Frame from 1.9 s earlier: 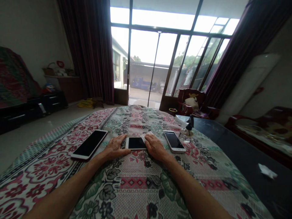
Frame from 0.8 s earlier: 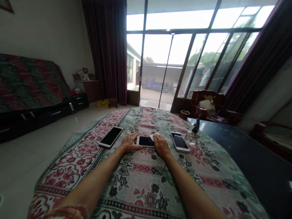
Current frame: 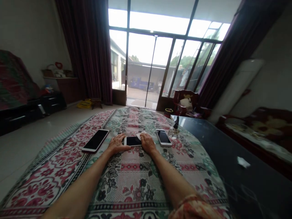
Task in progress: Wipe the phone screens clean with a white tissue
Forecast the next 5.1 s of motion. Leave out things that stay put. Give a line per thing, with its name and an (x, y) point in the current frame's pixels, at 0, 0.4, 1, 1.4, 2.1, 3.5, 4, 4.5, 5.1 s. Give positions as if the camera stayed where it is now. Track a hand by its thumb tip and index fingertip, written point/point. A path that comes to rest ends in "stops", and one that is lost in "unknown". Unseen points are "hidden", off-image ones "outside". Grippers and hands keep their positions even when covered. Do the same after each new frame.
white tissue: (141, 135) (142, 135) (141, 136) (141, 137) (144, 141) (145, 143) (145, 142) (142, 136) (141, 139)
left hand: (130, 147)/(127, 137) (129, 146)/(126, 136) (130, 146)/(127, 137) (131, 147)/(127, 137) (131, 147)/(127, 138) (130, 147)/(127, 135) (129, 149)/(130, 137) (134, 150)/(135, 138) (134, 150)/(134, 137)
right hand: (142, 136)/(139, 136) (143, 136)/(139, 137) (144, 139)/(140, 137) (144, 138)/(141, 136) (147, 143)/(144, 140) (148, 144)/(144, 141) (148, 144)/(145, 140) (145, 139)/(141, 136) (144, 141)/(139, 139)

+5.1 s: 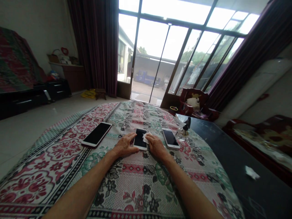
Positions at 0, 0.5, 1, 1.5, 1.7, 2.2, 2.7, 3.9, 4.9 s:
white tissue: (146, 137) (145, 140) (145, 132) (146, 142) (147, 146) (145, 134) (146, 133) (145, 131) (146, 147)
right hand: (149, 140)/(143, 138) (149, 143)/(143, 139) (148, 133)/(143, 131) (149, 147)/(143, 142) (150, 153)/(143, 147) (149, 138)/(143, 135) (147, 136)/(143, 134) (148, 133)/(144, 133) (148, 154)/(142, 147)

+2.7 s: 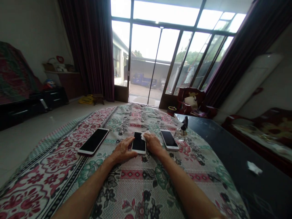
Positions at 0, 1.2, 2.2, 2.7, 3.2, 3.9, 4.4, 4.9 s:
white tissue: (144, 136) (144, 134) (145, 150) (143, 136) (143, 137) (144, 148) (143, 134) (145, 142)
right hand: (146, 139)/(142, 138) (146, 136)/(142, 136) (148, 158)/(141, 151) (146, 139)/(141, 137) (147, 141)/(142, 137) (147, 154)/(141, 148) (146, 137)/(142, 136) (148, 146)/(142, 142)

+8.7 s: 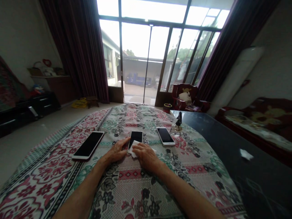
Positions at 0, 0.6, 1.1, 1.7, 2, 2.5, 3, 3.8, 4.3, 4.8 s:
white tissue: (134, 148) (132, 152) (133, 148) (135, 132) (133, 135) (136, 145) (134, 145) (132, 147) (131, 149) (134, 135)
left hand: (126, 152)/(132, 138) (124, 148)/(130, 138) (124, 147)/(131, 138) (124, 146)/(130, 134) (123, 145)/(129, 134) (131, 138)/(131, 134) (130, 148)/(136, 145) unknown
right hand: (136, 156)/(131, 154) (132, 158)/(127, 157) (135, 154)/(131, 153) (137, 135)/(134, 135) (135, 138)/(131, 138) (142, 130)/(138, 128) (143, 135)/(139, 133) (145, 136)/(140, 132) stops

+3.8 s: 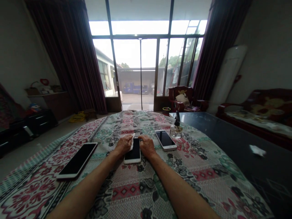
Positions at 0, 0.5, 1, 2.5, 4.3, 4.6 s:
white tissue: (128, 156) (127, 158) (130, 142) (132, 142) hidden (127, 150)
right hand: (143, 142)/(137, 138) (143, 141)/(136, 137) (143, 141)/(137, 137) (143, 142)/(137, 137) (136, 138)/(133, 135) (138, 137)/(135, 135)

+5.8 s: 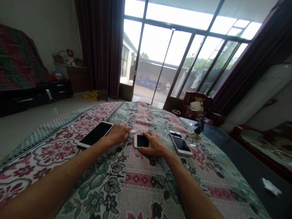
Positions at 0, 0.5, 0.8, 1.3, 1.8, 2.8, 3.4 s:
white smartphone with black screen: (145, 141) (145, 141) (145, 141) (146, 142) (145, 142) (142, 123) (142, 121)
white tissue: (132, 131) (132, 138) (135, 130) (121, 144) (121, 148) stops
left hand: (129, 132)/(132, 134) (131, 140)/(132, 144) (131, 133)/(136, 130) (131, 134)/(132, 131) (138, 149)/(143, 134) (136, 130)/(134, 116) (138, 134)/(138, 118)
right hand: (139, 150)/(140, 133) (137, 149)/(140, 135) (138, 146)/(140, 131) (142, 150)/(141, 132) (145, 152)/(142, 135) (148, 129)/(144, 128) (143, 129)/(142, 122)

